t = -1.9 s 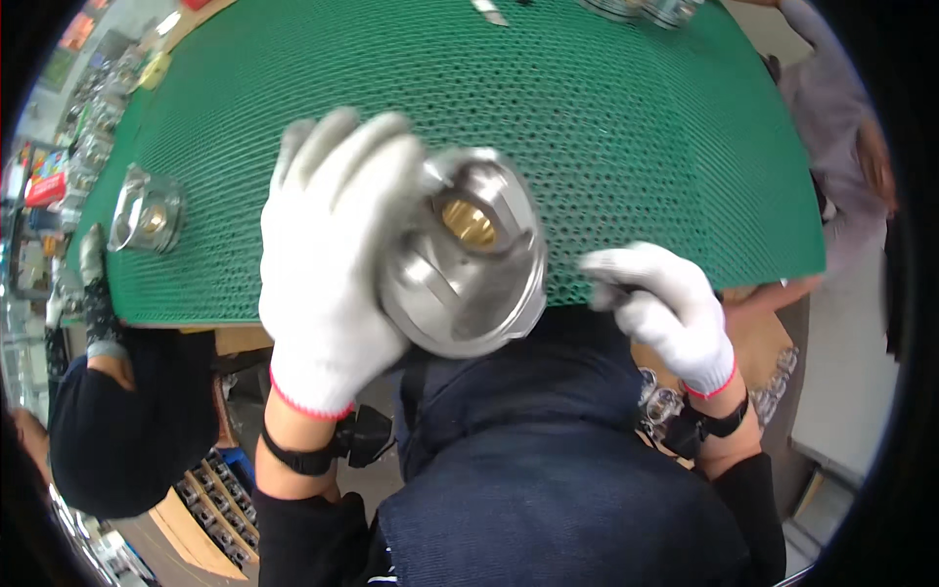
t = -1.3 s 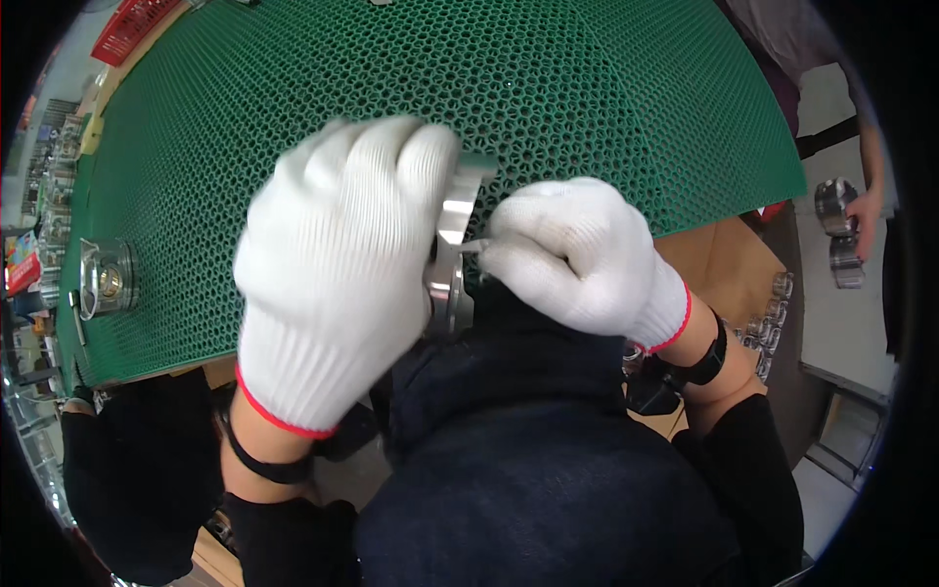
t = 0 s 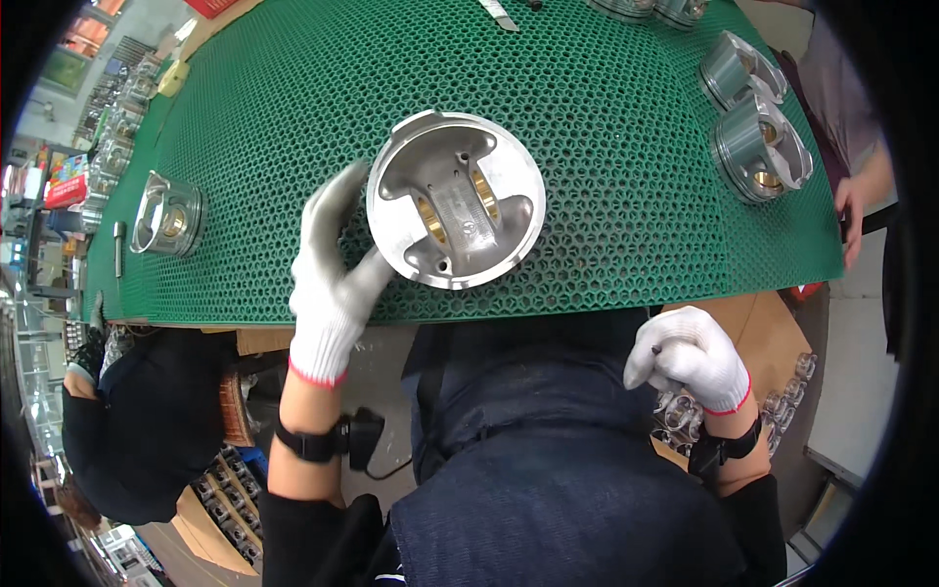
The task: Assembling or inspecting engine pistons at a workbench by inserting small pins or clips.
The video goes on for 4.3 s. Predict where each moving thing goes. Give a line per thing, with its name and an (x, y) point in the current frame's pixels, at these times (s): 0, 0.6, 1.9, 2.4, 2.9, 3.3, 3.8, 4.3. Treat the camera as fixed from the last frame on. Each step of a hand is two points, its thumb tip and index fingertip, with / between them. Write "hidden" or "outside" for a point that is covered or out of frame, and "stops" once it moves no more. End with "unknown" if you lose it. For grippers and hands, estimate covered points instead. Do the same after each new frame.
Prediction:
aluminium piston with brass bushings: (455, 200) (591, 257) (388, 225) (401, 204) (245, 104) (245, 92) stops
aluminium piston with brass bushings: (761, 148) (761, 148) (761, 148) (761, 148) (761, 148) (762, 141) (622, 111) (426, 272)
thin metal deburring tool: (656, 351) (614, 237) (689, 215) (699, 225) (708, 235) (698, 233) (703, 249) hidden
left hand: (401, 234)/(353, 167) (568, 242)/(595, 179) (369, 243)/(297, 189) (414, 321)/(435, 238) (252, 116)/(239, 81) (730, 179)/(781, 165) (619, 91)/(605, 54) (360, 289)/(379, 267)
right hand: (652, 362)/(628, 373) (612, 252)/(592, 275) (694, 212)/(694, 205) (691, 219)/(694, 212) (707, 243)/(723, 252) (697, 241)/(715, 244) (706, 255)/(722, 258) (723, 230)/(728, 222)

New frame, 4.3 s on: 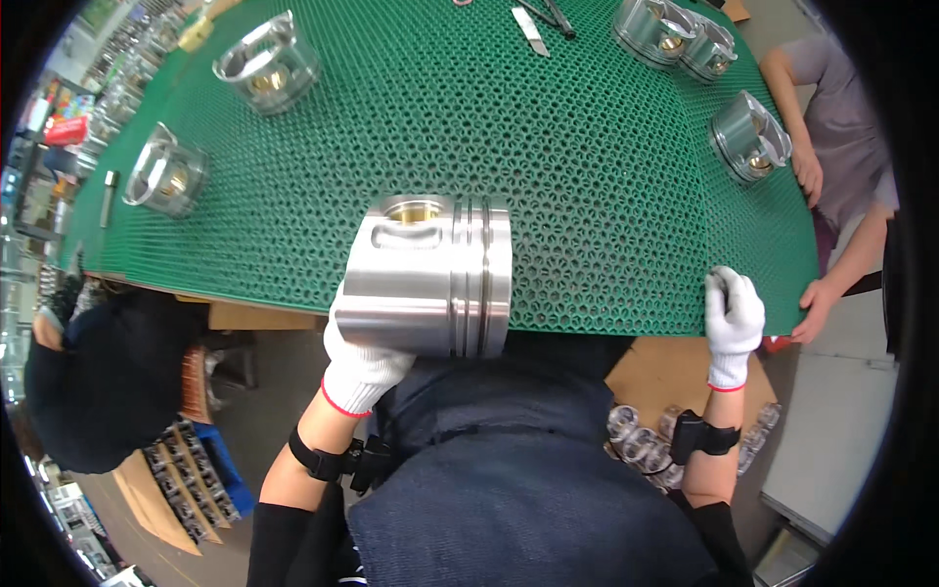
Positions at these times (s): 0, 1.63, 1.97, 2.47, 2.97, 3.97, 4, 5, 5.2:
aluminium piston with brass bushings: (425, 274) (416, 209) (544, 281) (549, 244) (418, 213) (543, 291) (544, 291) (406, 218) (412, 212)
thin metal deburring tool: hidden (633, 282) (603, 292) (562, 312) (621, 325) (599, 291) (600, 286) (613, 271) (625, 265)
left hand: (358, 281)/(379, 262) (379, 207)/(368, 158) (541, 284)/(585, 221) (572, 198)/(591, 162) (453, 261)/(370, 171) (549, 283)/(592, 230) (553, 286)/(595, 233) (380, 199)/(353, 108) (348, 341)/(357, 253)
right hand: (712, 278)/(717, 271) (626, 291)/(628, 290) (603, 308)/(593, 306) (575, 318)/(599, 319) (621, 338)/(599, 352) (610, 306)/(596, 312) (607, 299)/(594, 306) (616, 281)/(630, 285) (623, 271)/(635, 272)

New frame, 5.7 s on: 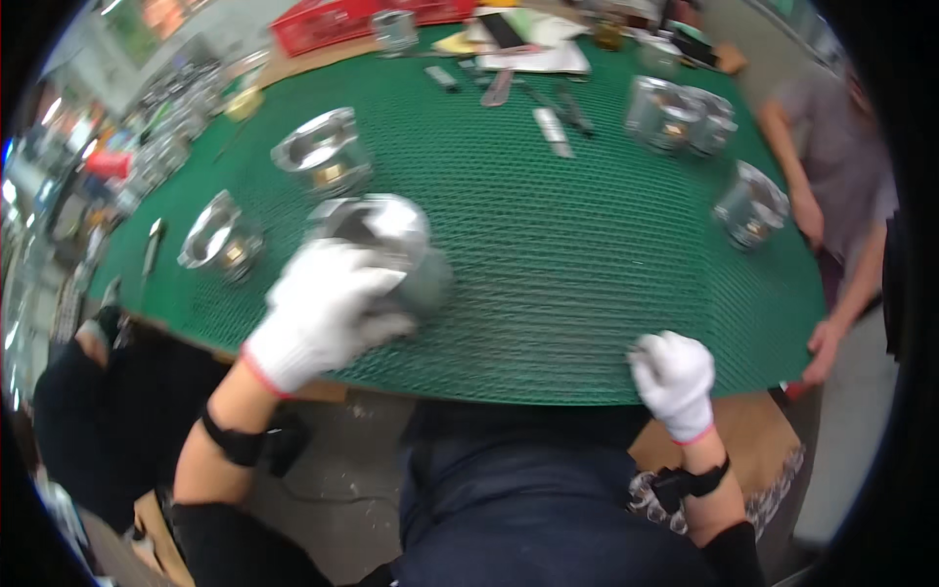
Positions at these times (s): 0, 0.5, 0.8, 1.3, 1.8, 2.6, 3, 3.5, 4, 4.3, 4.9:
aluminium piston with brass bushings: (381, 257) (302, 243) stops
aluminium piston with brass bushings: (750, 205) (750, 205) (737, 197) (611, 340) (492, 334) (505, 322) (537, 352) (575, 361) (564, 318) (508, 290) (503, 321)
thin metal deburring tool: (634, 349) hidden hidden hidden (634, 299) (639, 308) (635, 345) (598, 365) (593, 376) (627, 404) (622, 378)
left hand: (397, 326)/(389, 291) (358, 371)/(347, 346) (408, 427)/(406, 409) (513, 397)/(488, 296) (474, 383)/(455, 347) (483, 349)/(496, 323) (539, 333)/(562, 284) (575, 341)/(591, 298) (575, 255)/(584, 248) (469, 238)/(462, 180) (431, 339)/(407, 281)
right hand: (634, 353)/(644, 351) (735, 212)/(744, 191) (727, 187)/(734, 176) (662, 302)/(643, 280) (641, 314)/(634, 292) (650, 319)/(644, 295) (648, 360)/(631, 336) (596, 375)/(594, 373) (606, 382)/(631, 379) (633, 411)/(625, 410) (663, 415)/(637, 419)

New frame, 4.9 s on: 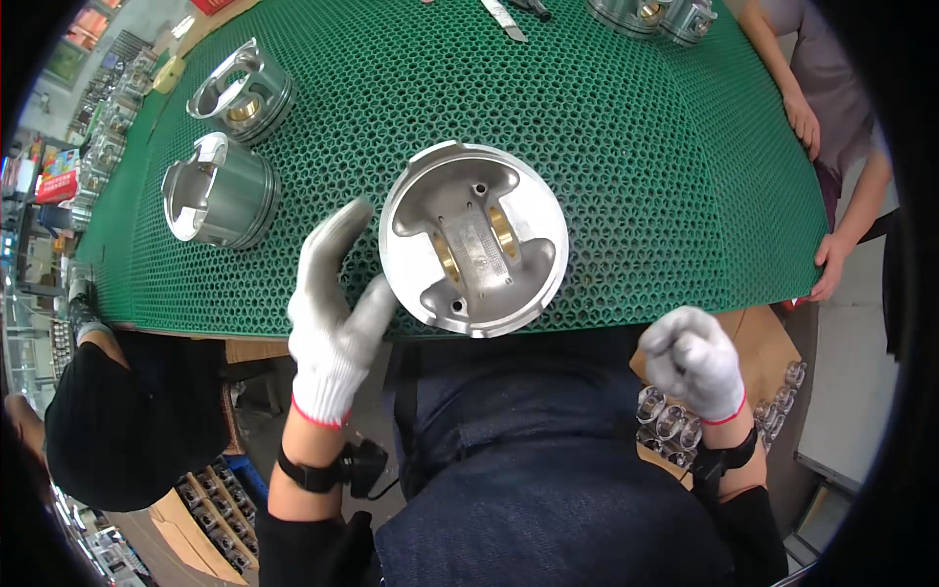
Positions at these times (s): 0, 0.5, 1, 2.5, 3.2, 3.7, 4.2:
aluminium piston with brass bushings: (472, 239) (582, 283) (568, 246) (158, 220) stops
aluminium piston with brass bushings: (628, 13) (628, 13) (628, 13) (628, 13) (625, 8) (530, 284) (450, 242)
thin metal deburring tool: (626, 302) (618, 272) (581, 304) (639, 239) (647, 64) (559, 127) (648, 252)
left hand: (390, 271)/(353, 207) (564, 280)/(593, 210) (571, 190)/(581, 150) (201, 242)/(174, 207) (395, 297)/(377, 260) (510, 384)/(475, 229) (459, 313)/(441, 275)
right hand: (675, 345)/(645, 349) (628, 288)/(604, 299) (592, 317)/(610, 308) (637, 249)/(636, 245) outside (569, 160)/(513, 181) (653, 259)/(620, 227)

